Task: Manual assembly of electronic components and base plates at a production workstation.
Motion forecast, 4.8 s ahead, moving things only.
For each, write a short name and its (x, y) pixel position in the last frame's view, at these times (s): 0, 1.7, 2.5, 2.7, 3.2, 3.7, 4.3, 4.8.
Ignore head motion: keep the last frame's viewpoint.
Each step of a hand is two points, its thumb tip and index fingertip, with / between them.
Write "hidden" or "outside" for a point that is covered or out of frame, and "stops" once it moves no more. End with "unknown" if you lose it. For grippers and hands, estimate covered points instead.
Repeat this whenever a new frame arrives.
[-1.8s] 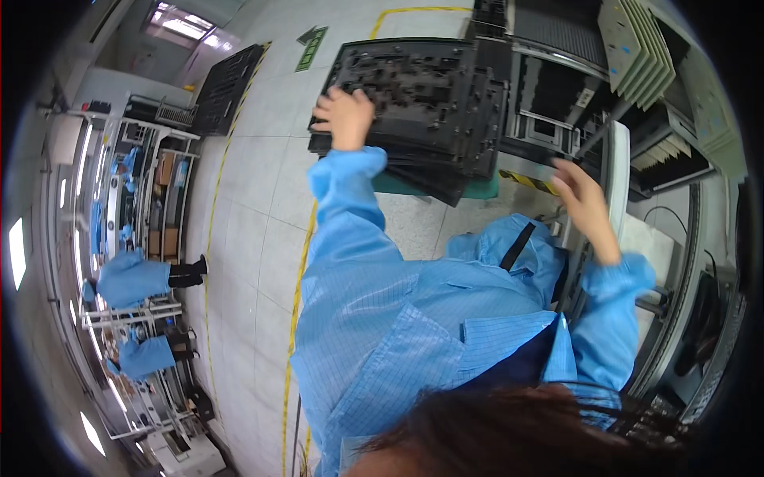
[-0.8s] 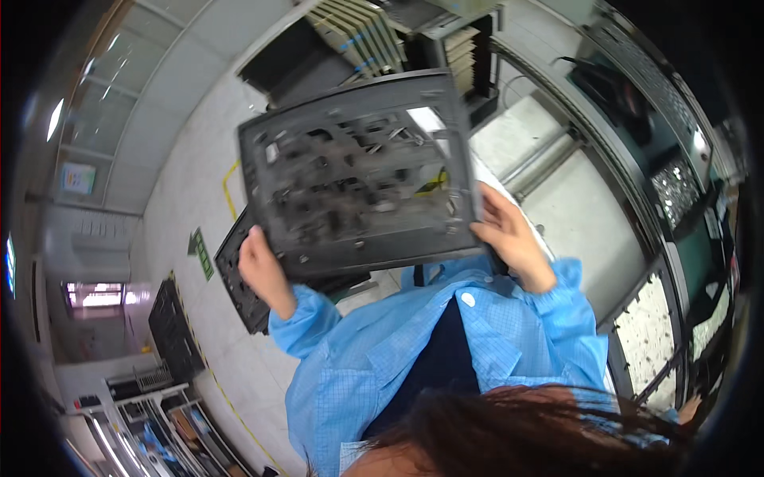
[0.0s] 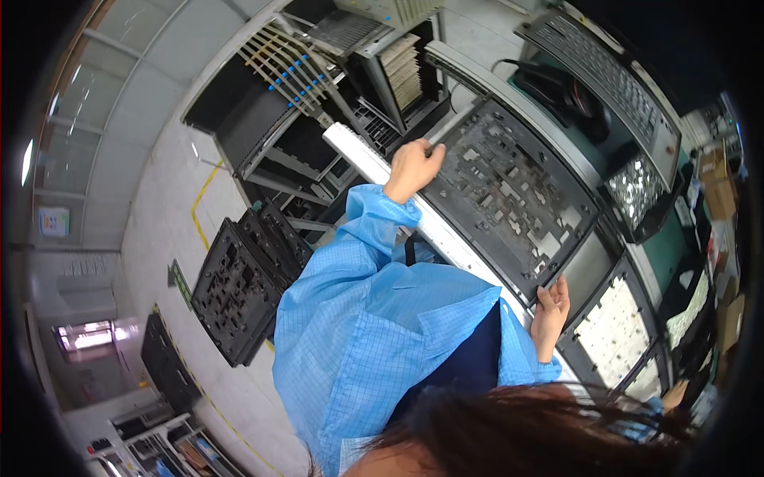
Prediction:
black carrier tray: (504, 197) (518, 220) stops
white circuit board: hidden (543, 160) (527, 209) (527, 211) stops
left hand: (443, 146)/(430, 151) (480, 106)/(482, 54) (495, 140)/(514, 126) (497, 147)/(516, 133) (519, 139)/(525, 130) (518, 137)/(522, 136) (500, 143)/(504, 133) (485, 153)/(502, 149)
right hand: (541, 291)/(557, 274) (638, 204)/(621, 173) (598, 240)/(608, 232) (597, 246)/(607, 233) (600, 234)/(604, 239) (569, 185)/(575, 176) (606, 235)/(610, 217) (595, 254)/(597, 251)

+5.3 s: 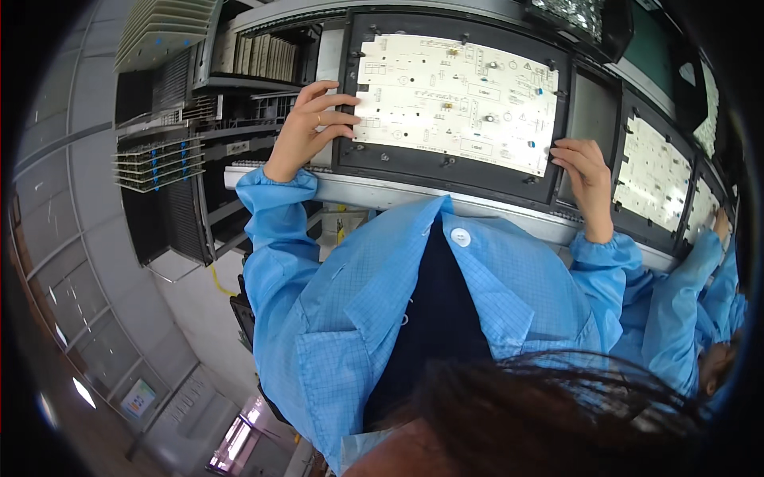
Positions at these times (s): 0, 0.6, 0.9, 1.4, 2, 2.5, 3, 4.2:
small silver metal components: hidden hidden hidden hidden (568, 16) outside (522, 93) (520, 117)
left hand: (352, 132)/(357, 121) (367, 117)/(365, 112) (366, 135)/(363, 114) (353, 138)/(364, 135) (453, 174)/(452, 155) (450, 150)/(467, 146) (372, 134)/(391, 106) (526, 75)/(528, 71)
right hand: (561, 164)/(560, 151) (553, 153)/(560, 148) (551, 165)/(559, 152) (539, 169)/(543, 170) (567, 26)/(577, 13) outside (520, 77)/(516, 74) (538, 124)/(529, 117)

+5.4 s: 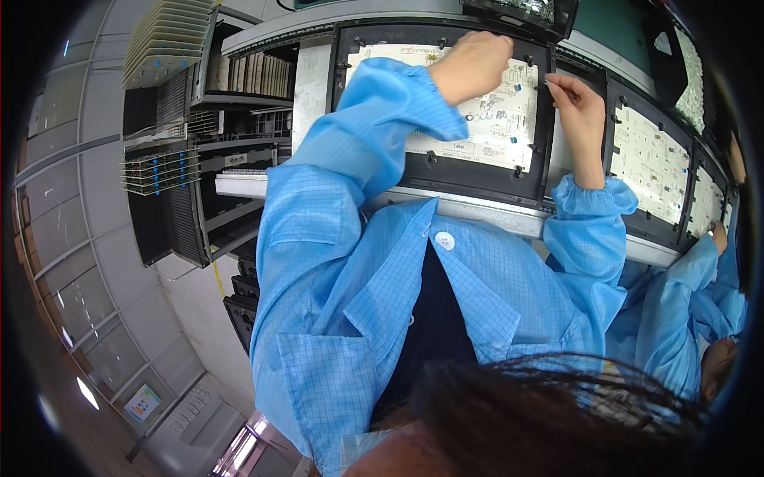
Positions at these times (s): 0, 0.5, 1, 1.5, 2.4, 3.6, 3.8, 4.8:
small silver metal components: (511, 57) (498, 73) (488, 62) (520, 63) hidden (475, 108) (479, 109) (530, 117)
left hand: (507, 67)/(508, 60) (478, 91)/(484, 88) (482, 63)/(487, 62) (514, 64)/(517, 63) (502, 87)/(493, 77) (468, 111)/(471, 106) (469, 114)/(473, 109) (525, 123)/(526, 121)
right hand: (551, 84)/(550, 75) (541, 68)/(547, 53) (528, 83)/(532, 73) (530, 92)/(529, 85) (554, 76)/(553, 67) (545, 71)/(556, 61) (543, 70)/(555, 59) (571, 112)/(574, 112)

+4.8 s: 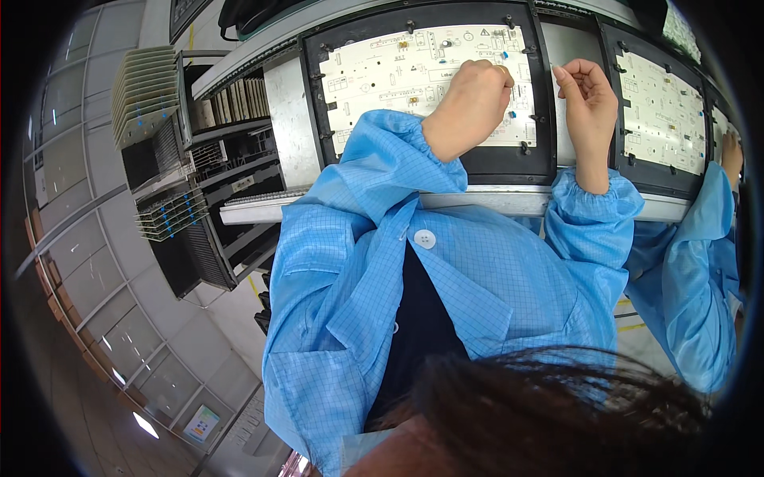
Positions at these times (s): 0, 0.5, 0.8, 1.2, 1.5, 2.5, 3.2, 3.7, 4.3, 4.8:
small silver metal components: (511, 83) (493, 79) (481, 77) (465, 74) (452, 72) (517, 84) hidden hidden hidden hidden
left hand: (506, 92)/(507, 89) (478, 79)/(489, 65) (475, 86)/(476, 82) (458, 84)/(465, 74) (445, 75)/(446, 68) (510, 91)/(512, 92) (516, 91)/(515, 87) (476, 90)/(479, 79) (481, 52)/(486, 49) (319, 136)/(324, 112)
right hand: (556, 68)/(560, 67) (535, 82)/(535, 78) (533, 84)/(533, 78) (535, 86)/(537, 80) (537, 86)/(539, 81) (569, 71)/(565, 68) (574, 80)/(571, 74) (550, 85)/(552, 76) (552, 86)/(554, 79) (573, 94)/(576, 83)

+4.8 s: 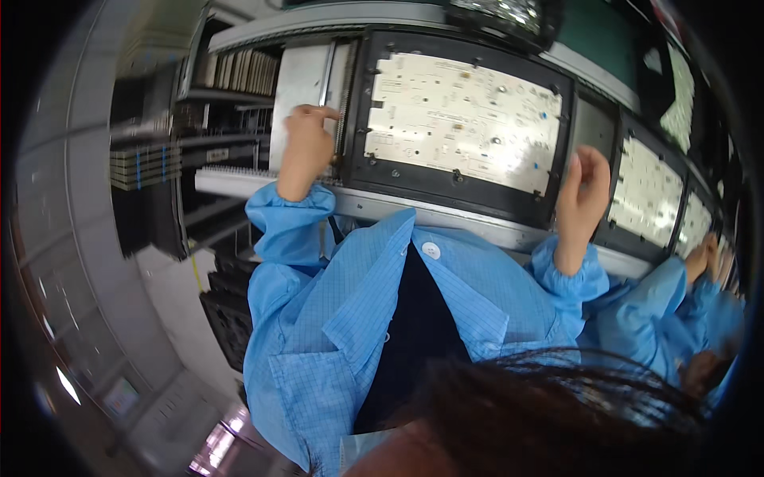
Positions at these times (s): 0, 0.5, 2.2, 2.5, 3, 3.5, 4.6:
black carrier tray: (224, 332) (224, 332) (242, 234) (311, 125) (325, 110) (336, 102) (427, 125)
left hand: (322, 129)/(335, 107) (410, 122)/(417, 102) (208, 280)/(213, 269) (223, 140)/(232, 149) (231, 122)/(239, 127) (237, 132)/(241, 134) (150, 189)/(132, 220)
right hand: (573, 157)/(577, 148) (442, 142)/(439, 126) (372, 208)/(366, 156) (429, 154)/(442, 112) (424, 151)/(438, 115) (426, 158)/(453, 98) (436, 148)/(436, 128)

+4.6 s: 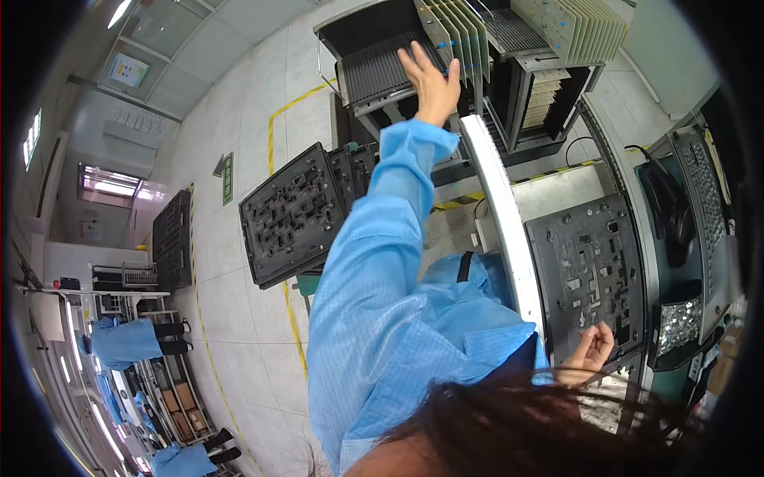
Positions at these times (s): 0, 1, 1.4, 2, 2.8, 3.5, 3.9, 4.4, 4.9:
white circuit board: (439, 42) (609, 200) (613, 297) (592, 296) stops
left hand: (456, 59)/(411, 38) (568, 270)/(605, 239) (624, 214)/(639, 211) (613, 217)/(626, 220) (548, 263)/(568, 261) (548, 237)/(554, 243) (563, 233)/(574, 238) (567, 238)/(575, 239) (567, 240)/(575, 235)
right hand: (593, 323)/(601, 316) (629, 278)/(651, 248) (651, 360)/(655, 344) (627, 351)/(639, 345) (578, 378)/(585, 373) (569, 369)/(569, 374) (604, 384)/(618, 378) (618, 371)/(623, 366) (620, 363)/(624, 361)

